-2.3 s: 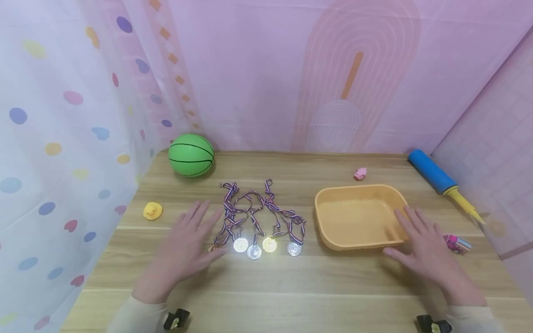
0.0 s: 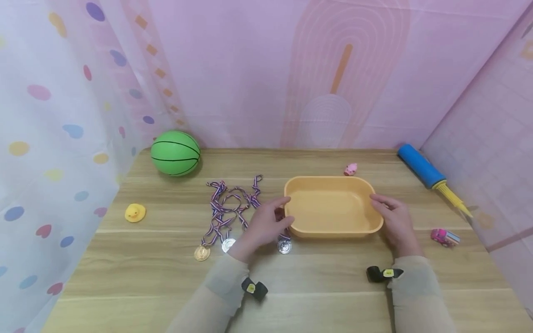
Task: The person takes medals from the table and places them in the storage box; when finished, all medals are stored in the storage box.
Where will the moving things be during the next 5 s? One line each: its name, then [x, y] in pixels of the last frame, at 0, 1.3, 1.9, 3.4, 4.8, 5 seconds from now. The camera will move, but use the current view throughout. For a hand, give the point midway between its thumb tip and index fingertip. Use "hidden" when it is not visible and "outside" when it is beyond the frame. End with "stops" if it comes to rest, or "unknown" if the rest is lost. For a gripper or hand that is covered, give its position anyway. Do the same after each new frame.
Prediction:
silver medal with striped ribbon: [285, 246] [285, 246] [285, 246] [284, 245] hidden [266, 225]
left hand: [279, 207] [276, 203] [276, 236] [274, 245] [266, 225] [257, 214]

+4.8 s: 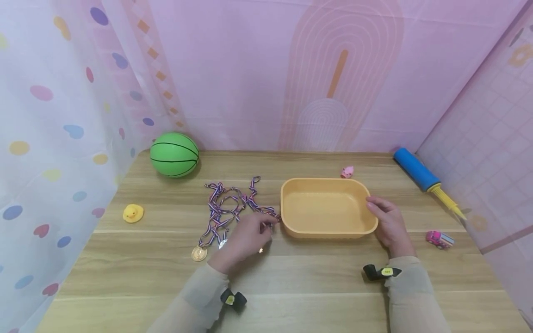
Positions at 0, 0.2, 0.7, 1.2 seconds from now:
silver medal with striped ribbon: hidden [263, 225] [250, 196] [261, 160]
left hand: [262, 226] [254, 215] [243, 185] [253, 146]

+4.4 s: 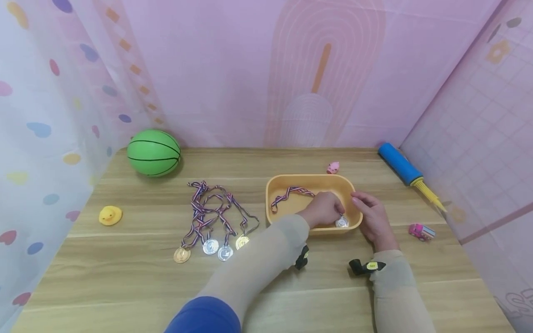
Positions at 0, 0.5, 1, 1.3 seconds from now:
left hand: [328, 214] [329, 215] [329, 212] [326, 204]

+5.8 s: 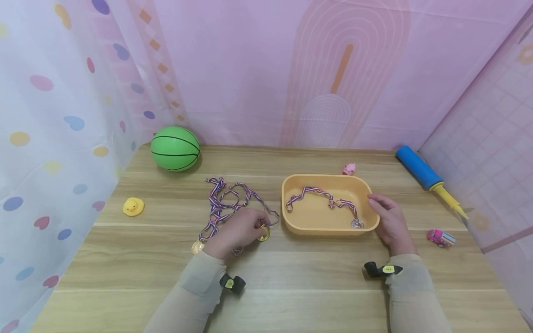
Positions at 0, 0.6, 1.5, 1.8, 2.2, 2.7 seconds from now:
gold medal with striped ribbon: [263, 233] [262, 233] [262, 232] [260, 224] [257, 217] [250, 181]
left hand: [256, 229] [256, 227] [255, 223] [252, 216] [248, 207] [240, 173]

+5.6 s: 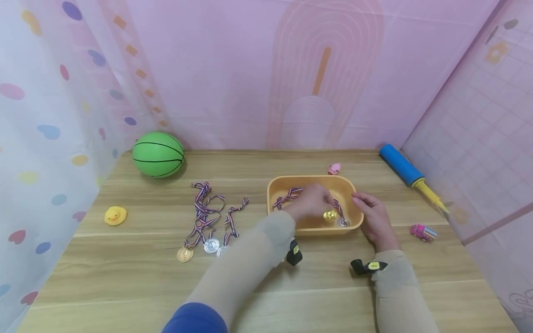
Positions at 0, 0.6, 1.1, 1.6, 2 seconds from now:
left hand: [320, 208] [320, 215] [321, 217] [320, 214] [309, 195]

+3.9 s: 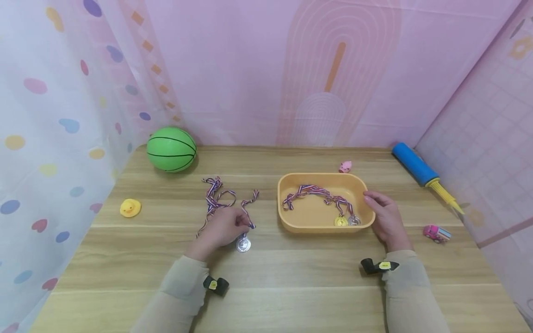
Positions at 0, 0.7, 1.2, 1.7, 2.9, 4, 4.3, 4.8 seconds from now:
silver medal with striped ribbon: [243, 244] [248, 244] [249, 243] [248, 243] [250, 235] [240, 214] [237, 203] [240, 190]
left hand: [237, 227] [237, 238] [237, 241] [240, 244] [243, 226] [229, 204] [226, 193] [232, 176]

